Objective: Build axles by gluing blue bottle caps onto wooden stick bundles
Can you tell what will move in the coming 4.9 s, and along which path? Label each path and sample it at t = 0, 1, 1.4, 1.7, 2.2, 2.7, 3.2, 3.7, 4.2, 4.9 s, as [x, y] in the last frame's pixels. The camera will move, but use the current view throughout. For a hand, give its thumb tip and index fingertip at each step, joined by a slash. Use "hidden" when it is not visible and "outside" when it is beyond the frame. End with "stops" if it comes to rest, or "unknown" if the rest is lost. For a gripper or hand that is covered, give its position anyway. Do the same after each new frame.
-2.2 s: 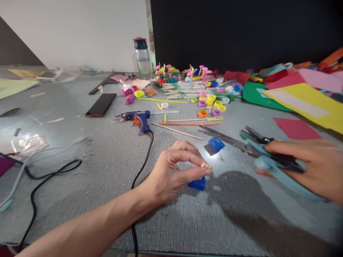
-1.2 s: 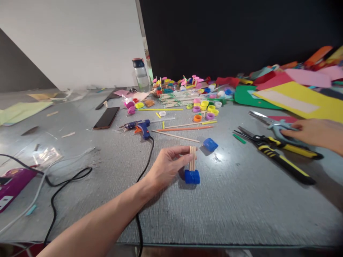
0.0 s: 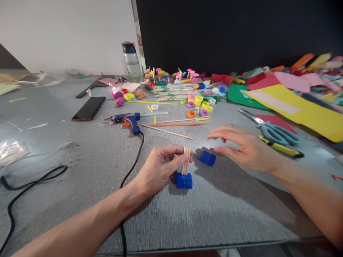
wooden stick bundle with blue cap wheel: [185, 173] [187, 179] [187, 184] [186, 185] [185, 188] [186, 189] [186, 190] [185, 192] [184, 193] [182, 194]
blue bottle cap wheel: [207, 158] [220, 150] [212, 155] [212, 157] [212, 162] [210, 162] [210, 163] [210, 165] [210, 166] [207, 168]
left hand: [192, 155]/[193, 161] [200, 164]/[203, 162] [203, 166]/[198, 168] [202, 171]/[202, 174] [203, 173]/[205, 177] [204, 174]/[205, 178] [204, 176]/[204, 178] [203, 178]/[205, 181] [202, 179]/[205, 183] [192, 170]/[183, 156]
right hand: [212, 150]/[204, 140] [225, 156]/[213, 140] [217, 161]/[206, 144] [218, 162]/[206, 146] [220, 166]/[205, 151] [217, 168]/[204, 151] [218, 169]/[204, 152] [220, 171]/[203, 154] [218, 171]/[201, 156] [213, 174]/[203, 162]

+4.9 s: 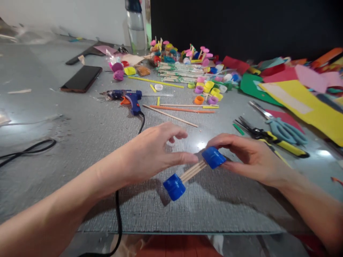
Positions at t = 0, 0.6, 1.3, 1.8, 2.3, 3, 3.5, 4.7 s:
wooden stick bundle with blue cap wheel: [182, 181] [177, 174] [179, 155] [180, 153] [178, 138] [165, 142] [156, 145] [156, 145]
blue bottle cap wheel: [213, 157] [208, 163] [209, 153] [213, 149] [215, 141] [202, 166] hidden [116, 126]
left hand: [198, 158]/[188, 142] [170, 186]/[166, 182] [174, 164]/[172, 156] [172, 162]/[172, 154] [169, 147]/[171, 140] [234, 188]/[201, 146] unknown
right hand: [219, 165]/[210, 150] [213, 171]/[204, 158] [213, 162]/[208, 154] [217, 158]/[213, 147] [219, 149]/[217, 141] [207, 173]/[205, 156] unknown

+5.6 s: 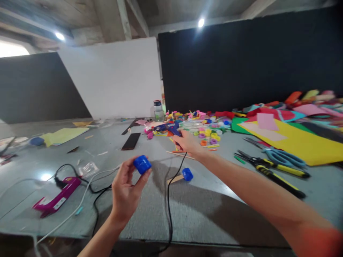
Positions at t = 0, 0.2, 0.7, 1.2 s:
blue bottle cap wheel: [142, 165] [152, 153] [230, 172] [191, 147]
blue hot glue gun: [171, 128] [200, 134] [237, 140] [236, 145]
left hand: [150, 169]/[141, 158] [158, 160]/[149, 149] [240, 180]/[235, 167] [197, 152]/[190, 143]
right hand: [168, 135]/[170, 138] [202, 139]/[203, 147] [248, 147]/[232, 148] [241, 153]/[234, 155]

